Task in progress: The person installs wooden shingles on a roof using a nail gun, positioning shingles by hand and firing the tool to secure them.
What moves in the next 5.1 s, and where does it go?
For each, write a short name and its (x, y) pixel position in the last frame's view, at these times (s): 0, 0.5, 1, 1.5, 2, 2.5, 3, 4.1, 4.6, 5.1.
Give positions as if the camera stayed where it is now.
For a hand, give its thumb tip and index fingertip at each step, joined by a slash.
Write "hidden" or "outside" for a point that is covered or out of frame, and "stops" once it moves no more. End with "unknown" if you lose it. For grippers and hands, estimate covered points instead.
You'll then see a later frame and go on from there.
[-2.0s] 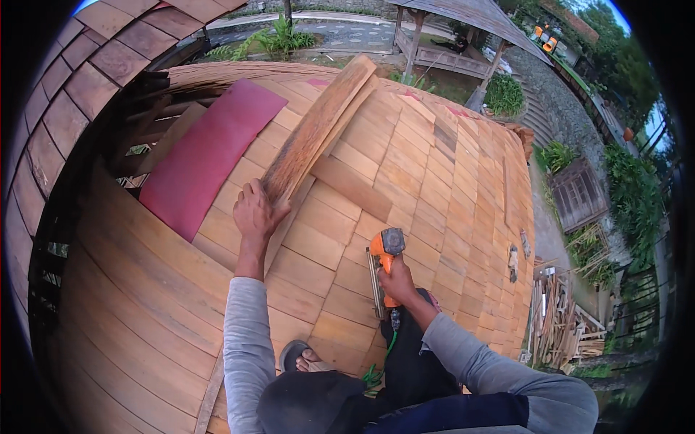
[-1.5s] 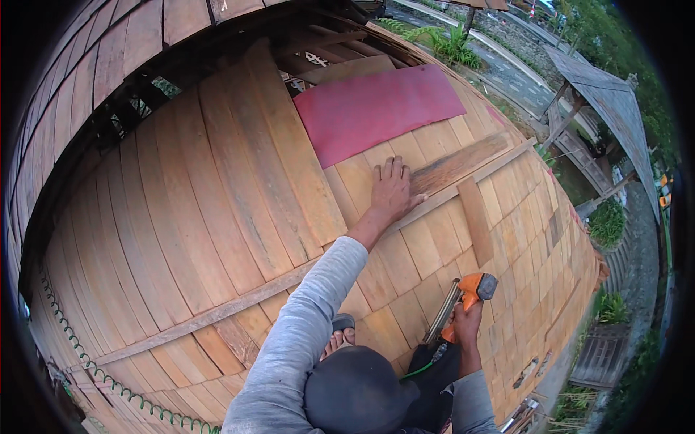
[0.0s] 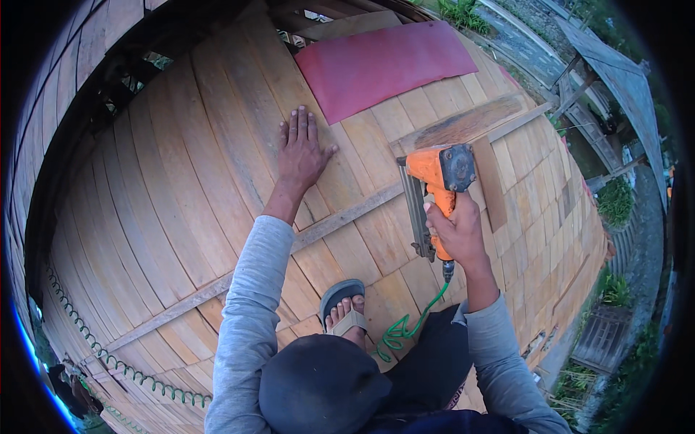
orange pneumatic nail gun: (439, 190) (415, 211) (424, 226) (433, 227) (425, 188) (354, 124) (331, 127) (244, 10) (230, 21) (254, 9)
long tan wooden shingle: (291, 106) (302, 110) (299, 105) (308, 117) (307, 114) (300, 118) (302, 103) stops
left hand: (334, 141)/(308, 110) (331, 132)/(319, 103) (355, 147)/(342, 135) (356, 152)/(344, 140) (352, 168)/(342, 152) (347, 186)/(337, 158) (362, 218)/(339, 187) (326, 158)/(292, 123) (327, 158)/(295, 125) (312, 79)/(271, 56)
right hand: (429, 204)/(436, 188) (408, 226)/(411, 210) (414, 243)/(418, 226) (423, 241)/(427, 225) (415, 203)/(419, 186) (353, 134)/(359, 115) (336, 132)/(335, 111) (238, 9)/outside (236, 22)/(229, 21) (251, 15)/(246, 8)

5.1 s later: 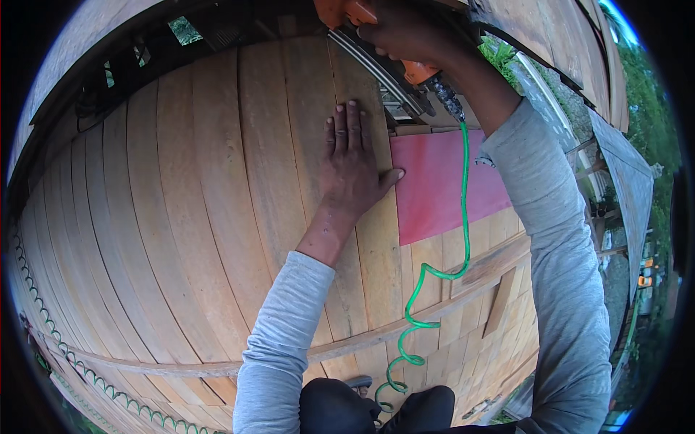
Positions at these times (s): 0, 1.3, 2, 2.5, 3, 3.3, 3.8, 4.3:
orange pneumatic nail gun: (369, 30) (416, 42) (530, 332) (483, 354) (481, 356) (478, 355) (477, 345) (480, 346)
left hand: (399, 166)/(360, 109) (393, 167)/(361, 109) (378, 208)/(352, 157) (459, 328)/(483, 310) (438, 274)/(462, 249) unknown
right hand: (363, 39)/(355, 19) (403, 48)/(402, 24) (521, 342)/(529, 328) (477, 363)/(487, 355) (474, 368)/(481, 363) (474, 368)/(480, 363) (474, 364)/(479, 356) (477, 365)/(482, 356)

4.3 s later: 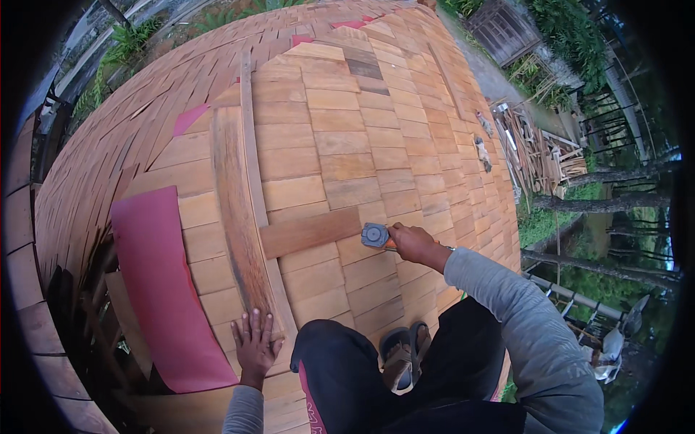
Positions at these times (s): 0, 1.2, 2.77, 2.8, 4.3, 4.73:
orange pneumatic nail gun: (379, 238) (372, 243) (378, 239) (377, 240) (392, 245) (381, 250)
long dark-stained wooden shingle: (239, 217) (239, 217) (197, 378) (200, 376) stops
left hand: (282, 340)/(269, 315) (283, 329)/(267, 306) (236, 377)/(243, 377) (236, 374)/(243, 375) (243, 353)/(227, 355) (245, 350)/(228, 346)
right hand: (402, 246)/(394, 234) (393, 250)/(388, 240) (391, 252)/(387, 238) (392, 252)/(387, 238) (399, 260)/(396, 244) (392, 266)/(385, 246)

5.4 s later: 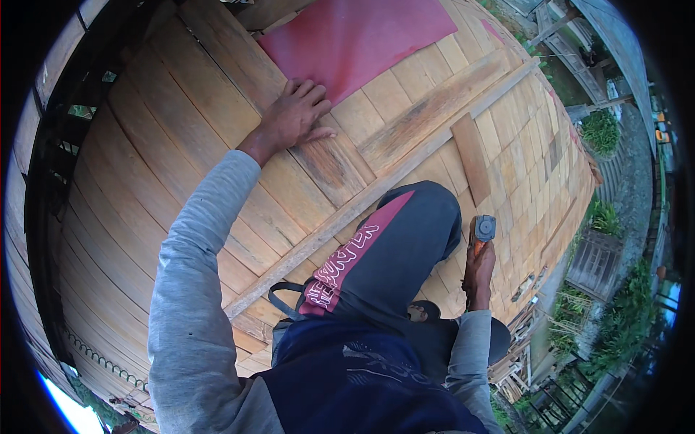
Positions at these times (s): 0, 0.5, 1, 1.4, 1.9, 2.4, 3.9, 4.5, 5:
orange pneumatic nail gun: (482, 235) (486, 190) (430, 102) (339, 99) (341, 117) (335, 121) hidden (250, 23) (500, 147)
long dark-stained wooden shingle: (277, 95) (285, 93) (263, 90) (265, 77) (268, 88) stops
left hand: (333, 130)/(325, 107) (330, 133)/(320, 114) (322, 161)/(313, 131) (326, 165)/(319, 145) (321, 169)/(319, 153) (323, 172)/(320, 154) (353, 189)/(355, 154) (351, 190)/(353, 153) (338, 182)/(335, 152)
right hand: (472, 246)/(482, 237) (470, 211)/(491, 185) (415, 128)/(423, 107) (337, 118)/(341, 96) (346, 140)/(349, 118) (347, 145)/(350, 119) outside outside (492, 169)/(505, 151)

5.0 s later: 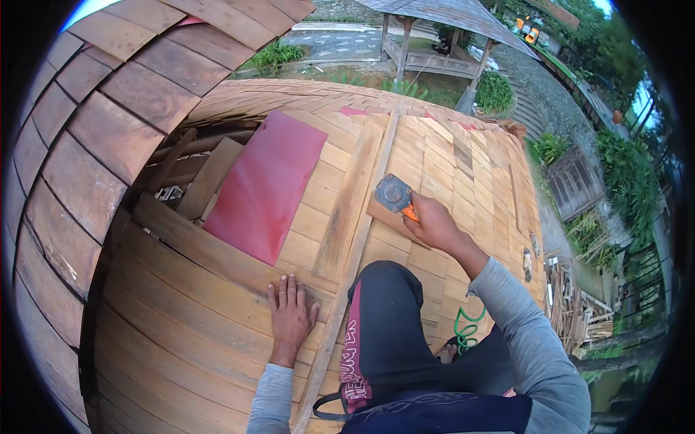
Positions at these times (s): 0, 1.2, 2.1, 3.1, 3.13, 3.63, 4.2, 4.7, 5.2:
orange pneumatic nail gun: (399, 201) (484, 253) (470, 276) (461, 287) (460, 287) (456, 284) (458, 285) (452, 239) (359, 145)
long light-brown wooden shingle: (350, 199) (294, 179) (259, 229) (255, 238) (254, 238) (249, 235) (244, 231) (242, 224) (232, 194)
left hand: (313, 303)/(297, 284) (275, 210)/(273, 215) (297, 234)/(287, 220) (294, 230)/(282, 228) (294, 230)/(281, 228) (293, 228)/(285, 224) (297, 228)/(289, 227) (305, 227)/(295, 226) (305, 223)/(302, 222)
right hand: (404, 219)/(404, 200) (485, 272)/(489, 253) (469, 289)/(470, 276) (461, 299)/(460, 280) (461, 299)/(459, 280) (458, 296)/(454, 277) (459, 295)/(458, 277) (448, 242)/(449, 235) (345, 147)/(347, 135)

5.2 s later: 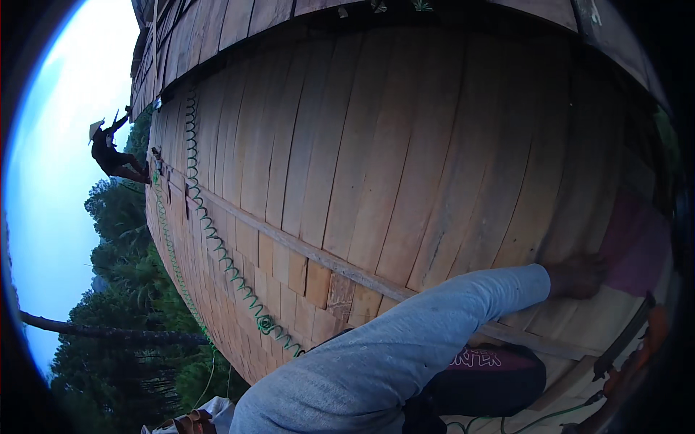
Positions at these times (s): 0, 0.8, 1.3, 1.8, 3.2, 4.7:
orange pneumatic nail gun: (641, 347) (647, 167) (635, 164) (631, 156) (586, 309) (486, 409)
long light-brown wooden shingle: (610, 195) (590, 202) (587, 211) stops
left hand: (587, 287)/(586, 282) (578, 301)/(579, 288) (581, 303)/(582, 292) (584, 299)/(583, 289) (572, 172)/(561, 198) (595, 243)/(603, 230)
right hand: (644, 334)/(649, 331) (647, 135)/(648, 131) (637, 108)/(640, 102) (623, 113)/(622, 109) (573, 323)/(583, 316) (475, 410)/(492, 412)

